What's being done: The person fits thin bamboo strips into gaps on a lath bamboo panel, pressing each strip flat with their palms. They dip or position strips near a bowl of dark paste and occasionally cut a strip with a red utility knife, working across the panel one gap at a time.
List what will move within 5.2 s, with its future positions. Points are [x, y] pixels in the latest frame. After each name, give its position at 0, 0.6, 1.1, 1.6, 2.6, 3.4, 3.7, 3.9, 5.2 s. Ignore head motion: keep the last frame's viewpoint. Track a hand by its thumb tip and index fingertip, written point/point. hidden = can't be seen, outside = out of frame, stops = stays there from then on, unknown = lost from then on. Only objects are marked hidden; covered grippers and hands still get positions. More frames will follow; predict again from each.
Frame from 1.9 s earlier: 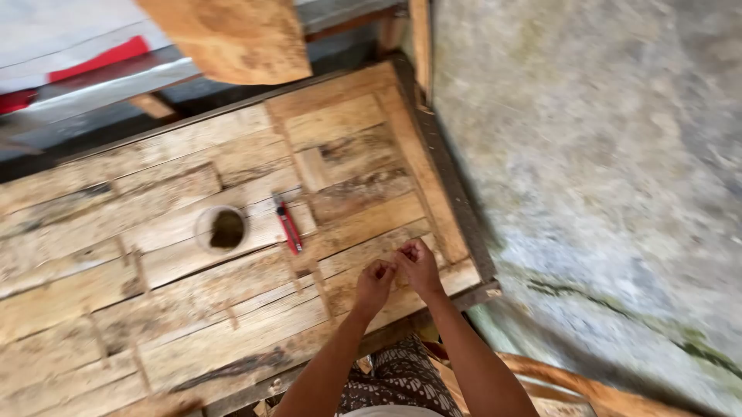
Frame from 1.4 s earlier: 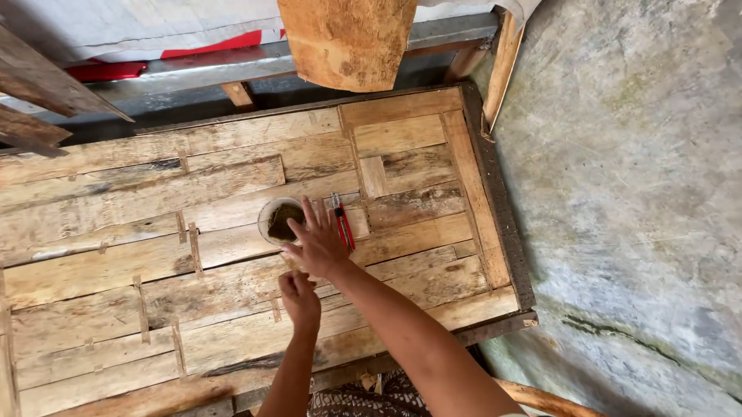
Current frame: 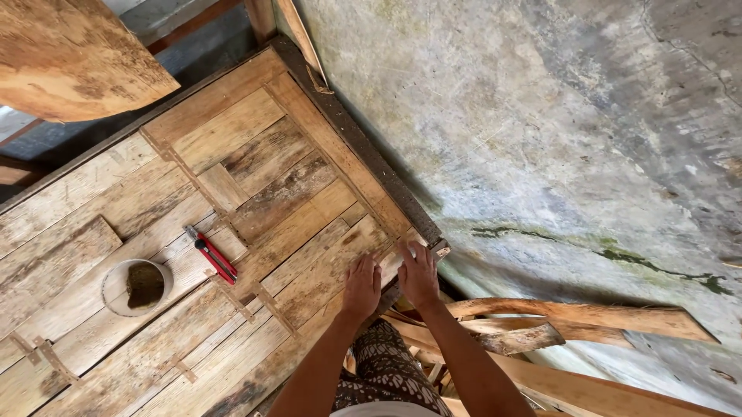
short brown tape strip: hidden hidden hidden hidden [315, 265] [143, 283] [149, 274] [146, 272] [348, 236]
left hand: [378, 268]/[376, 253] [376, 267]/[376, 261] [364, 254]/[361, 249] [358, 251]/[358, 252] [313, 265]/[314, 265] [136, 298]/[123, 295] [139, 292]/[127, 297] [140, 290]/[126, 295] [350, 255]/[353, 258]
right hand: [404, 265]/[401, 244] [401, 268]/[398, 245] [381, 250]/[381, 221] [394, 267]/[399, 237] [314, 255]/[317, 257] [146, 287]/[170, 258] [139, 288]/[174, 260] [146, 280]/[179, 257] [347, 222]/[346, 212]

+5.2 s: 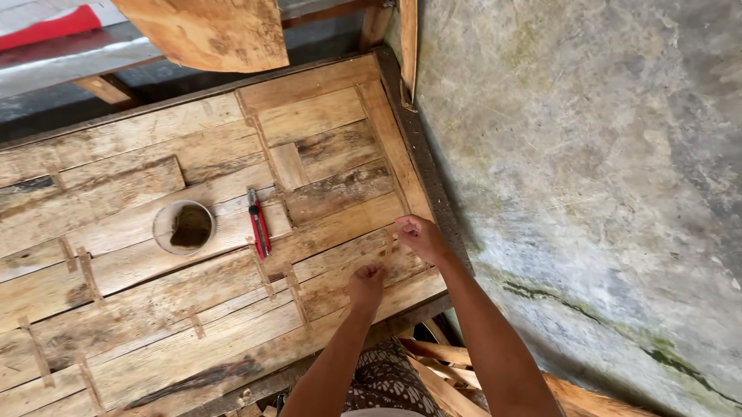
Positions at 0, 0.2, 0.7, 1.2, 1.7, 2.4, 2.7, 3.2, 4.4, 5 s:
short brown tape strip: [388, 249] [391, 240] [391, 239] [390, 240] [390, 238] [390, 240] [392, 243] [391, 243] [389, 237] [387, 233]
left hand: [383, 268]/[384, 271] [390, 266]/[390, 269] [396, 257]/[400, 264] [396, 253]/[401, 259] [394, 254]/[398, 258] [394, 254]/[398, 260] [395, 255]/[399, 261] [395, 255]/[399, 261] [401, 254]/[401, 261] [370, 260]/[371, 263]
right hand: [394, 235]/[395, 225] [395, 231]/[396, 230] [391, 225]/[393, 223] [386, 224]/[387, 221] [384, 218]/[390, 213] [385, 228]/[400, 226] [385, 231]/[400, 227] [387, 238]/[402, 229] [391, 245]/[400, 228] [390, 223]/[395, 216]

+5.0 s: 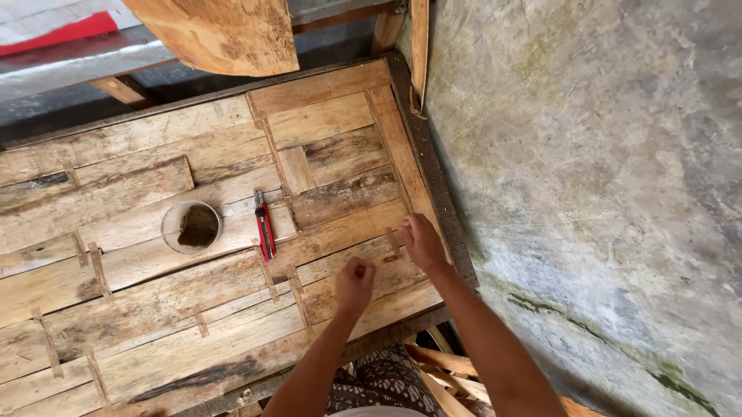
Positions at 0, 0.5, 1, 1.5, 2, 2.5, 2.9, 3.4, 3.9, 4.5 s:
short brown tape strip: hidden hidden hidden hidden hidden hidden hidden [286, 257] [204, 246] [186, 225]
left hand: [375, 267]/[375, 270] [339, 253]/[336, 260] [347, 254]/[345, 264] [355, 256]/[348, 269] [354, 255]/[348, 267] [354, 252]/[347, 264] [347, 251]/[345, 253] [294, 254]/[299, 253] [205, 253]/[193, 242] [183, 229]/[148, 211]
right hand: [396, 230]/[401, 222] [342, 238]/[357, 197] [433, 224]/[440, 201] [377, 245]/[396, 209] [430, 214]/[433, 195] [395, 266]/[414, 233] [392, 266]/[412, 233] [315, 248]/[316, 254] [205, 253]/[211, 248] [191, 221]/[198, 215]

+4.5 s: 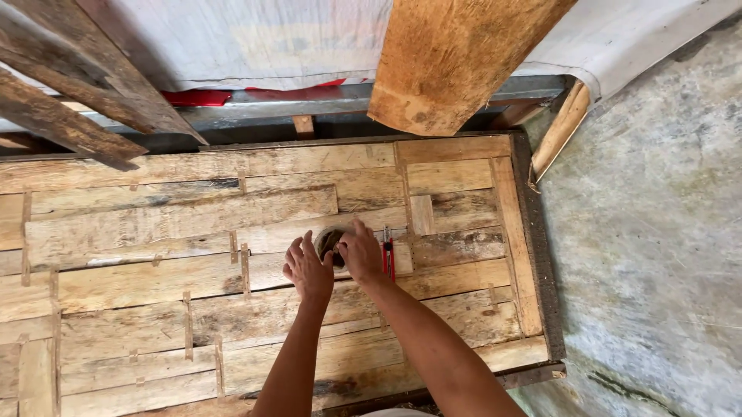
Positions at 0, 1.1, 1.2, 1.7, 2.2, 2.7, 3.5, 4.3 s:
short brown tape strip: [334, 249] [334, 245] [340, 233] [417, 214] [431, 197] stops
left hand: [330, 253]/[307, 231] [335, 254]/[306, 232] [337, 236]/[316, 222] [411, 212]/[406, 214] [427, 195]/[421, 197] [425, 195]/[420, 198] [427, 196]/[420, 198] [427, 212]/[429, 191]
right hand: [338, 247]/[344, 243] [341, 239]/[347, 235] [344, 232]/[351, 230] [424, 212]/[425, 215] [436, 194]/[438, 202] [435, 192]/[439, 198] [435, 193]/[443, 196] [434, 192]/[446, 198]

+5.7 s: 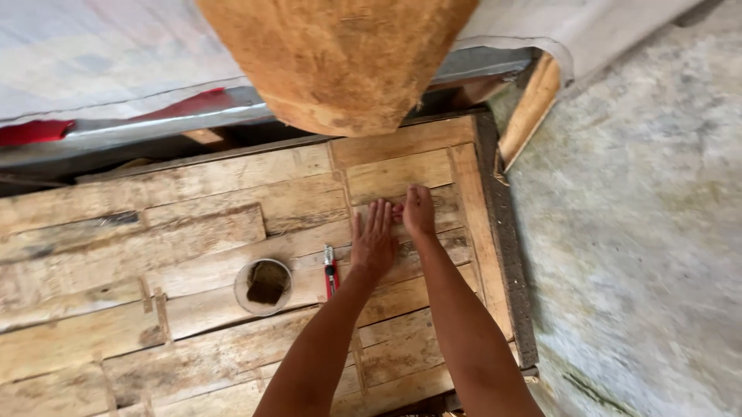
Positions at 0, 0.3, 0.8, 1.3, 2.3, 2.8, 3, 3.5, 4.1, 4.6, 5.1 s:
left hand: [397, 237]/[389, 202] [404, 243]/[393, 205] [403, 241]/[389, 206] [442, 308]/[425, 272] [406, 284]/[383, 251] [403, 284]/[374, 252] [400, 286]/[358, 259] [399, 289]/[360, 259] [398, 286]/[360, 257] [393, 286]/[358, 259] [402, 339]/[374, 305]
right hand: [410, 184]/[407, 189] [441, 210]/[437, 209] [437, 276]/[462, 242] [438, 273]/[463, 242] [496, 292]/[513, 267] [453, 307]/[472, 273] [455, 308]/[475, 275] [462, 290]/[484, 261] [470, 294]/[479, 259] [422, 328]/[433, 291] [420, 327]/[431, 289]

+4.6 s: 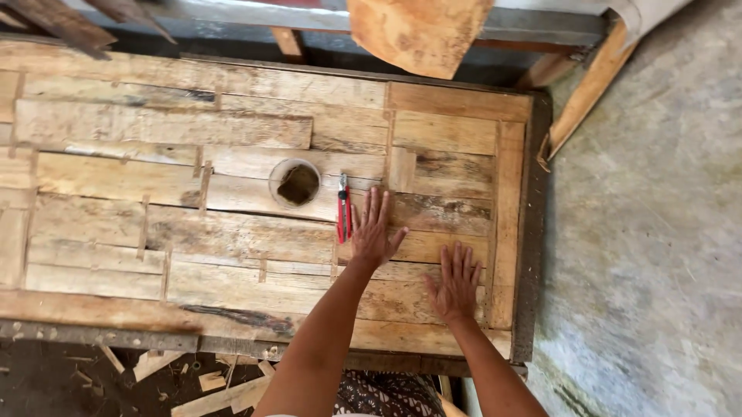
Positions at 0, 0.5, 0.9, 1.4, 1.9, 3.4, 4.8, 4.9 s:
left hand: [407, 227]/[383, 193] [401, 279]/[385, 239] [397, 281]/[384, 241] [389, 288]/[376, 249] [381, 286]/[371, 248] [100, 286]/[56, 260] outside outside
right hand: [423, 277]/[444, 246] [421, 276]/[442, 245] [405, 285]/[427, 253] [405, 284]/[425, 254] [403, 281]/[426, 251] [175, 285]/[190, 255] outside outside

